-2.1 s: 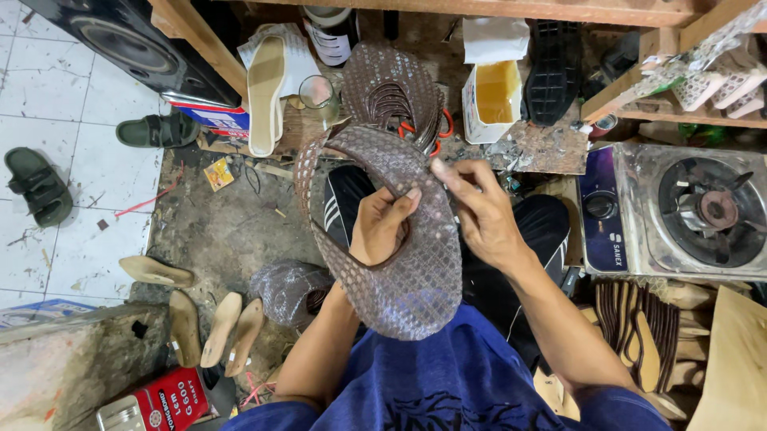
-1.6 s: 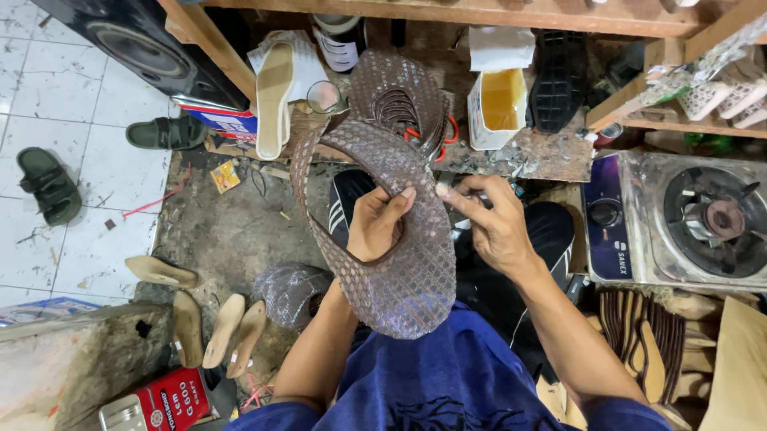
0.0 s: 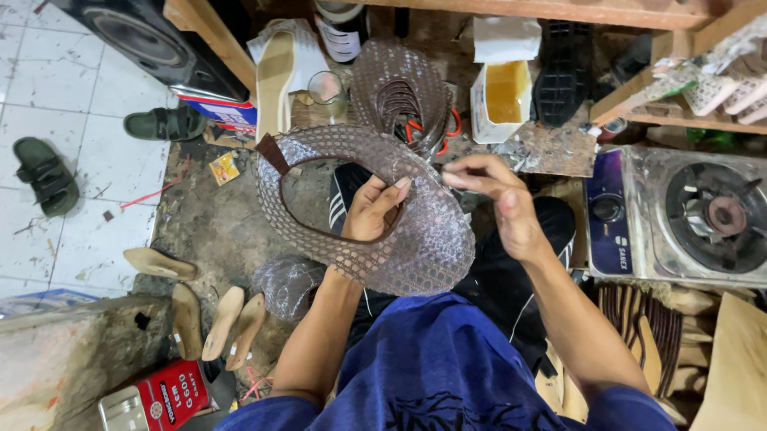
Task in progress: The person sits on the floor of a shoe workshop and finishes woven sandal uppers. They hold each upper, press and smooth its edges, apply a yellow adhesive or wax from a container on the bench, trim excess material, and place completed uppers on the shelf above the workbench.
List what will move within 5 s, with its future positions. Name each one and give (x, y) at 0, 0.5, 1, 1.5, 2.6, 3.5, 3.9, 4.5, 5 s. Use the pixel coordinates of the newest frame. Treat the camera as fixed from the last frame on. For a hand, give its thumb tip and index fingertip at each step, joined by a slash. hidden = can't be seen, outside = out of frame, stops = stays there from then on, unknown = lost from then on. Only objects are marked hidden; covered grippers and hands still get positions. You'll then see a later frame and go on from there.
brown woven sandal upper: (407, 230) (390, 210) (411, 211) (417, 219) (395, 203) (382, 190) (397, 189) (376, 176) (378, 183)
left hand: (400, 183)/(410, 173) (373, 166)/(378, 164) (407, 203)/(422, 195) (416, 205)/(433, 197) (383, 189)/(393, 179) (398, 206)/(402, 206) (419, 205)/(421, 201) (395, 195)/(397, 204) (411, 213)/(417, 190)
right hand: (513, 197)/(450, 182) (506, 184)/(460, 177) (525, 126)/(509, 86) (495, 170)/(464, 162) (499, 202)/(451, 170) (504, 111)/(511, 98) (501, 196)/(451, 158) (497, 204)/(462, 185) (503, 121)/(512, 113)

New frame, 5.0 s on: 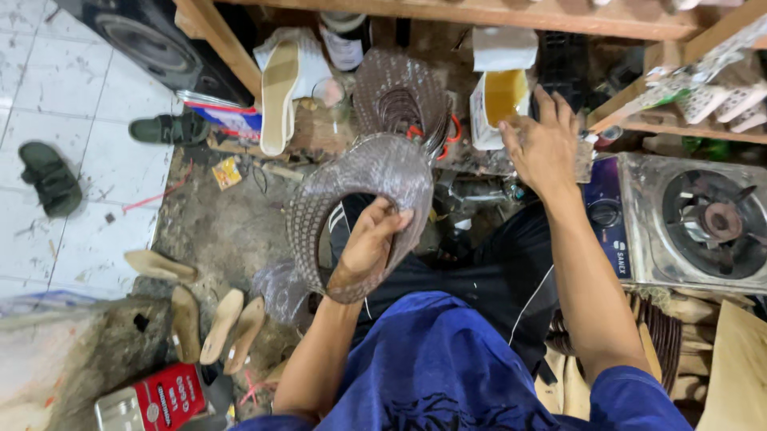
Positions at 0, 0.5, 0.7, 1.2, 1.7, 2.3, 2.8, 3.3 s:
brown woven sandal upper: (378, 186) (386, 172) (387, 174) (385, 170) (373, 167) (381, 157) (338, 153) (420, 148)
left hand: (410, 215)/(416, 193) (418, 196)/(413, 192) (417, 195)/(409, 200) (406, 188)/(394, 182) (401, 196)/(395, 182) (410, 184)/(397, 190) (381, 174)/(357, 157) (374, 166)/(410, 162)
right hand: (500, 127)/(510, 120) (494, 222)/(446, 189) (495, 226)/(450, 191) (475, 237)/(445, 213) (506, 122)/(511, 114) (490, 247)/(441, 219) (474, 251)/(477, 185) (492, 243)/(571, 173)

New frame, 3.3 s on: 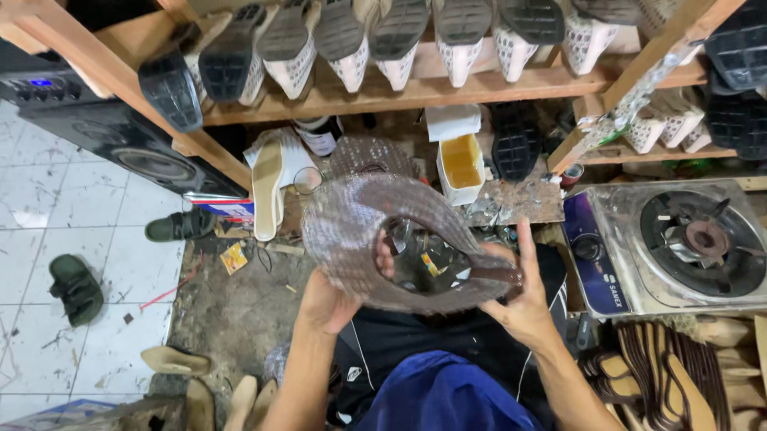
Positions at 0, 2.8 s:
brown woven sandal upper: (378, 227) outside
left hand: (346, 246)/(379, 236) outside
right hand: (473, 298)/(530, 222) (519, 259)/(565, 219)

